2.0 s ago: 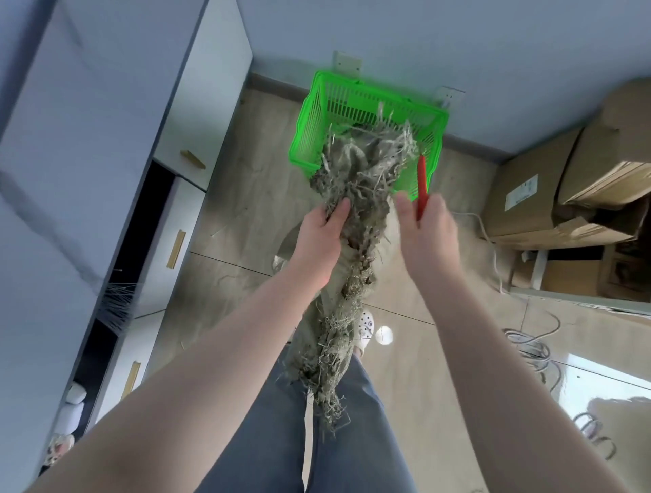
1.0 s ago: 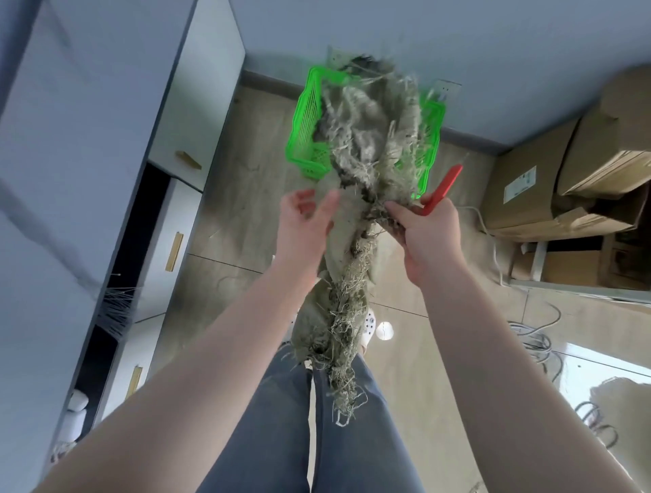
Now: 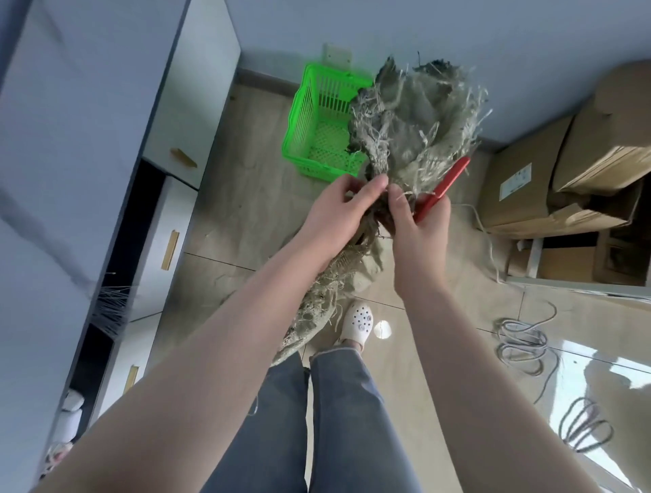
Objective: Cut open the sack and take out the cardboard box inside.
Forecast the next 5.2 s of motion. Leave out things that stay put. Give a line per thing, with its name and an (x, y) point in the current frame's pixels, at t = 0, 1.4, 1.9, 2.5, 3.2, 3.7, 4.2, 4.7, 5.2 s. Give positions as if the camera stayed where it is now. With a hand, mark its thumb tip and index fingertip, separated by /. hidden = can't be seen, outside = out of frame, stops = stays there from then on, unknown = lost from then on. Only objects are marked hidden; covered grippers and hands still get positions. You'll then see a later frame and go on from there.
frayed gray-green woven sack: (374, 219) (365, 224) (358, 221) (356, 197) (346, 224) (355, 227) (349, 213) (360, 197) (363, 212)
red utility knife: (444, 187) (458, 163) (422, 179) (358, 223) (363, 210) (373, 209) (399, 204) (446, 186) (452, 204)
left hand: (387, 175)/(374, 190) (353, 167)/(342, 198) (344, 164)/(351, 192) (333, 166)/(338, 188) (320, 174)/(332, 188) (341, 183)/(348, 211) (331, 166)/(348, 185) (368, 212)/(343, 214) (336, 213)/(337, 223)
right hand: (387, 185)/(408, 192) (407, 178)/(429, 184) (428, 189)/(414, 221) (370, 229)/(369, 259) (370, 218)/(366, 246) (381, 216)/(375, 248) (350, 223)/(375, 221) (394, 196)/(419, 202) (404, 213)/(425, 216)

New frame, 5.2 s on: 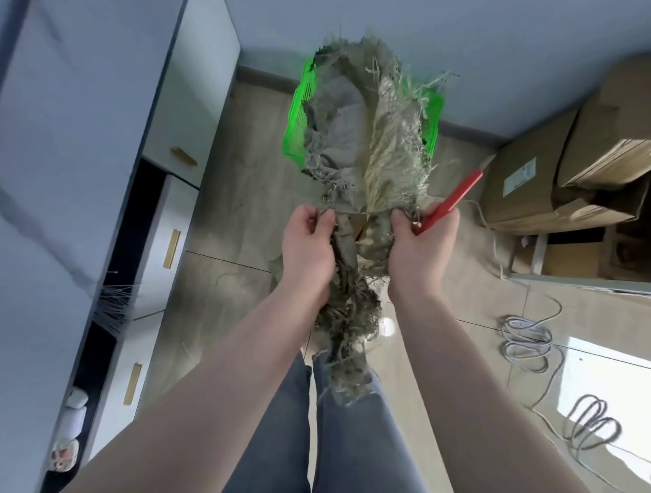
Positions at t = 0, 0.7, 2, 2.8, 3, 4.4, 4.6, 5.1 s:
red utility knife: (452, 199) (419, 185) (368, 230) (382, 210) (383, 210) (409, 200) (375, 225) (370, 210)
left hand: (333, 210)/(335, 220) (345, 195)/(355, 198) (332, 182)/(325, 185) (368, 209)/(370, 210) (358, 204)/(356, 203) (343, 193)/(345, 205) (344, 193)/(345, 200) (345, 197)/(343, 193)
right hand: (403, 209)/(424, 212) (426, 199)/(416, 225) (379, 231)/(375, 267) (386, 216)/(387, 243) (392, 213)/(391, 245) (397, 204)/(408, 232) (385, 223)/(387, 255) (382, 206)/(391, 227)

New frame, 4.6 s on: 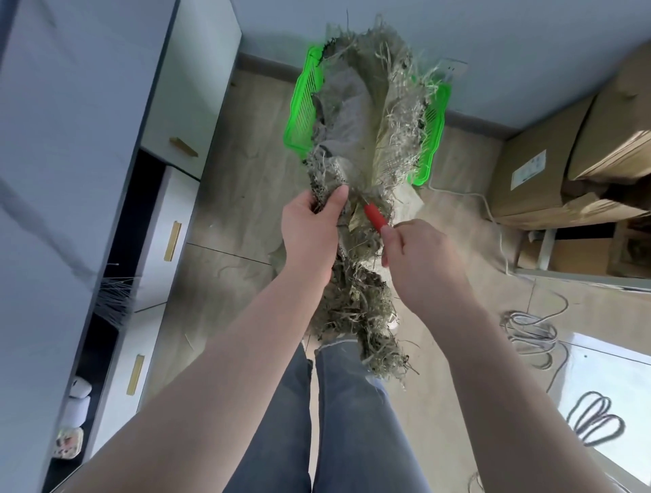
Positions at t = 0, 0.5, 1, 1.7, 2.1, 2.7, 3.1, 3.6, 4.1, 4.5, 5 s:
frayed gray-green woven sack: (354, 203) (355, 205) (358, 197) (351, 192) (352, 201) (356, 203) (364, 206) (378, 207) (380, 204) (373, 192) (361, 182)
red utility knife: (376, 220) (372, 204) (409, 184) (458, 179) (474, 189) (448, 213) (472, 205) (421, 183) (424, 241) (410, 223) (413, 205)
left hand: (345, 186)/(346, 194) (346, 190)/(344, 186) (343, 184)/(342, 177) (302, 185)/(306, 181) (357, 199)/(317, 229) (343, 197)/(342, 204) (391, 220)/(338, 189) (381, 235)/(384, 229) (376, 211)/(377, 211) (380, 211)/(377, 211) (394, 221)/(384, 200)
right hand: (387, 218)/(389, 251) (385, 200)/(394, 222) (420, 191)/(405, 226) (412, 202)/(428, 197) (424, 195)/(448, 202) (383, 218)/(420, 225) (409, 206)/(443, 215) (433, 183)/(426, 224) (439, 236)/(436, 254) (425, 216)/(425, 228) (422, 218)/(417, 213)

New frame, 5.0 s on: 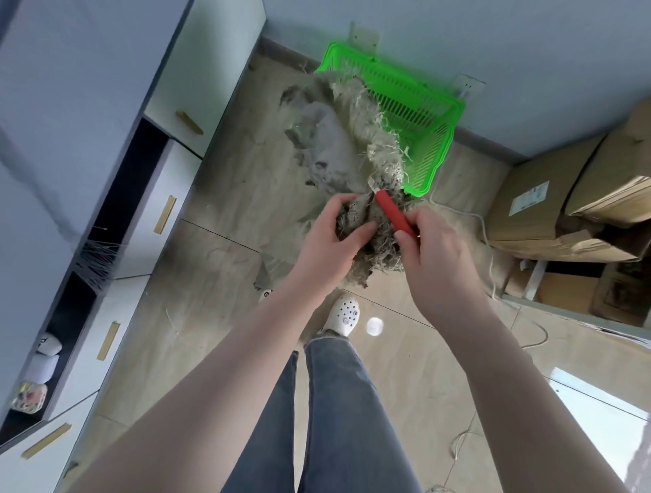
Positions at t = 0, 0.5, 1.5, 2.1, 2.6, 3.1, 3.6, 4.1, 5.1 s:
frayed gray-green woven sack: (348, 183) (355, 192) (347, 192) (347, 200) (351, 198) (353, 200) (349, 189) (429, 207) (362, 246)
red utility knife: (395, 213) (390, 211) (396, 221) (417, 206) (460, 197) (463, 197) (466, 188) outside (462, 176)
left hand: (374, 227)/(368, 204) (373, 216)/(373, 224) (374, 223)/(374, 221) (355, 224)/(361, 207) (334, 198)/(318, 150) (354, 231)/(347, 233) (371, 244)/(385, 211) (501, 128)/(458, 186) (366, 154)/(362, 159)
right hand: (400, 228)/(398, 223) (398, 221)/(393, 227) (402, 235)/(394, 237) (375, 217)/(400, 218) (416, 200)/(436, 216) (397, 200)/(434, 209) (399, 195)/(429, 194) (521, 119)/(568, 74) (391, 186)/(437, 198)

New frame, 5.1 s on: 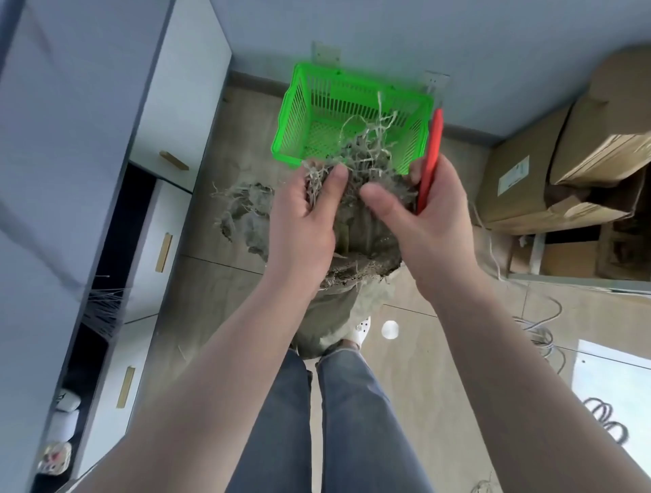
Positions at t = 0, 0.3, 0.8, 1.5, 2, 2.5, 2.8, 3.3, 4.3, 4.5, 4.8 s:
frayed gray-green woven sack: (351, 244) (336, 251) (334, 263) (329, 269) (327, 259) (321, 262) (316, 264) (320, 265) (319, 261) stops
red utility knife: (430, 161) (422, 169) (412, 187) (398, 193) (422, 242) (355, 237) (351, 235) (355, 243) (354, 240) (354, 237) (356, 229)
left hand: (338, 157)/(336, 162) (352, 184)/(325, 184) (354, 231)/(349, 219) (346, 232)/(349, 227) (329, 216)/(335, 204) (320, 219)/(324, 211) (316, 218)/(319, 210) (319, 219)/(321, 210) (319, 214)/(321, 207) (322, 216)/(323, 211) (329, 214)/(339, 220)
right hand: (367, 182)/(412, 186) (361, 211)/(411, 194) (374, 255)/(401, 213) (372, 255)/(379, 218) (413, 213)/(395, 244) (359, 249)/(350, 266) (359, 249)/(344, 271) (357, 256)/(355, 262) (364, 253)/(342, 264) (362, 248)/(339, 262) (364, 240)/(345, 253)

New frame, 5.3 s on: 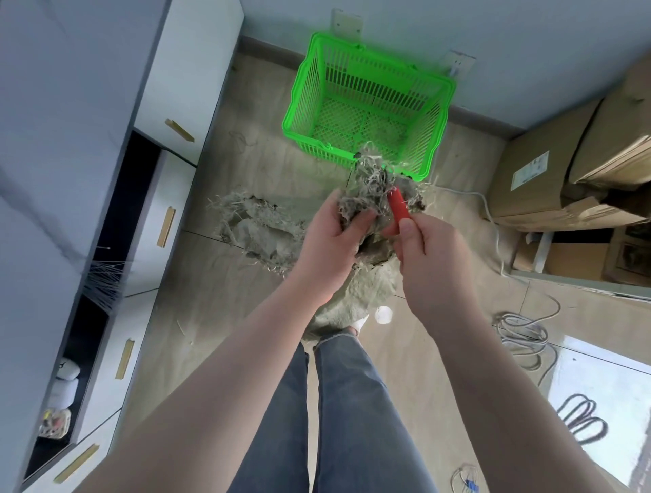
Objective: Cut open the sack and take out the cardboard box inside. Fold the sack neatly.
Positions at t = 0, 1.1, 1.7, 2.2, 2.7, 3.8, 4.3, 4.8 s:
frayed gray-green woven sack: (361, 254) (343, 244) (319, 238) (314, 229) (308, 217) (364, 137) (375, 139) (399, 83)
red utility knife: (399, 208) (419, 199) (374, 227) (358, 234) (368, 224) (415, 193) (390, 196) (372, 198)
left hand: (366, 212)/(367, 207) (327, 179)/(337, 179) (298, 163)/(300, 180) (304, 164)/(310, 168) (284, 147)/(284, 152) (382, 193)/(379, 158) (393, 152)/(405, 153) (403, 13)/(436, 20)
right hand: (406, 218)/(384, 235) (379, 204)/(399, 219) (365, 246)/(376, 200) (339, 239)/(340, 224) (361, 227)/(356, 213) (418, 91)/(418, 104) (356, 275)/(388, 213) (340, 133)/(363, 128)

